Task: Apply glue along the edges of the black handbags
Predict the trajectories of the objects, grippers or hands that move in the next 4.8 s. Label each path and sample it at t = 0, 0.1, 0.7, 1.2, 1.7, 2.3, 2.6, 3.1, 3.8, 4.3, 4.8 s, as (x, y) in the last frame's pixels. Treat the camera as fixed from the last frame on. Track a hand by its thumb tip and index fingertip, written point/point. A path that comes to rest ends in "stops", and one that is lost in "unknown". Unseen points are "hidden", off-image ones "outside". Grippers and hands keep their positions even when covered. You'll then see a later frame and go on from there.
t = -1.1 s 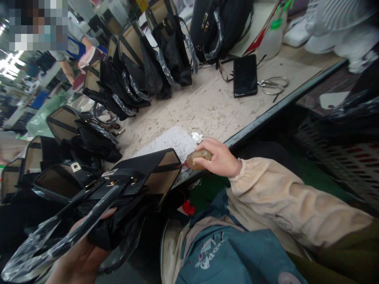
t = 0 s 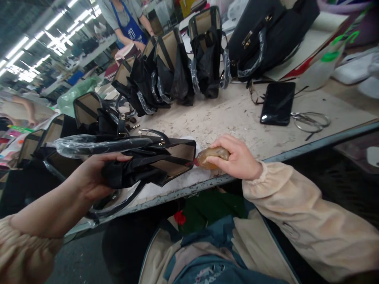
black handbag with plastic-wrapped handles: (152, 162) (151, 160) (154, 155) (161, 143) (162, 142) (164, 140) (166, 137) (168, 135) (171, 134) stops
amber glue bottle with red nozzle: (212, 158) (215, 155) (215, 158) (218, 157) (220, 151) (218, 156) (220, 148) (221, 146) (217, 144) (217, 146) (218, 140)
left hand: (130, 160)/(136, 155) (129, 157)/(136, 152) (136, 149)/(143, 146) (143, 138)/(146, 137) (143, 135)/(149, 132) (146, 130)/(150, 127) (148, 126)/(152, 122) (152, 120)/(155, 113) (156, 115)/(158, 110) stops
right hand: (208, 157)/(211, 151) (212, 155)/(215, 148) (212, 157)/(215, 151) (214, 158)/(217, 151) (218, 153)/(220, 144) (215, 155)/(219, 148) (218, 147)/(222, 141) (219, 148)/(222, 139) (218, 151)/(217, 143) (217, 150)/(218, 143) (219, 148)/(218, 142)

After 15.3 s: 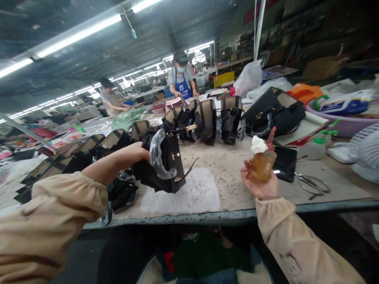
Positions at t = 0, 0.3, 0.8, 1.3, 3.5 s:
black handbag with plastic-wrapped handles: hidden (169, 162) (172, 190) (169, 197) (159, 201)
amber glue bottle with red nozzle: (263, 163) (254, 163) (236, 178) (228, 187) (236, 183)
white crumpled wiping wad: (258, 145) (242, 147) (226, 162) (230, 172) (237, 167)
right hand: (267, 162)/(251, 160) (257, 163)/(251, 161) (236, 180)/(246, 176) (234, 192)/(251, 178) (169, 255)/(159, 239)

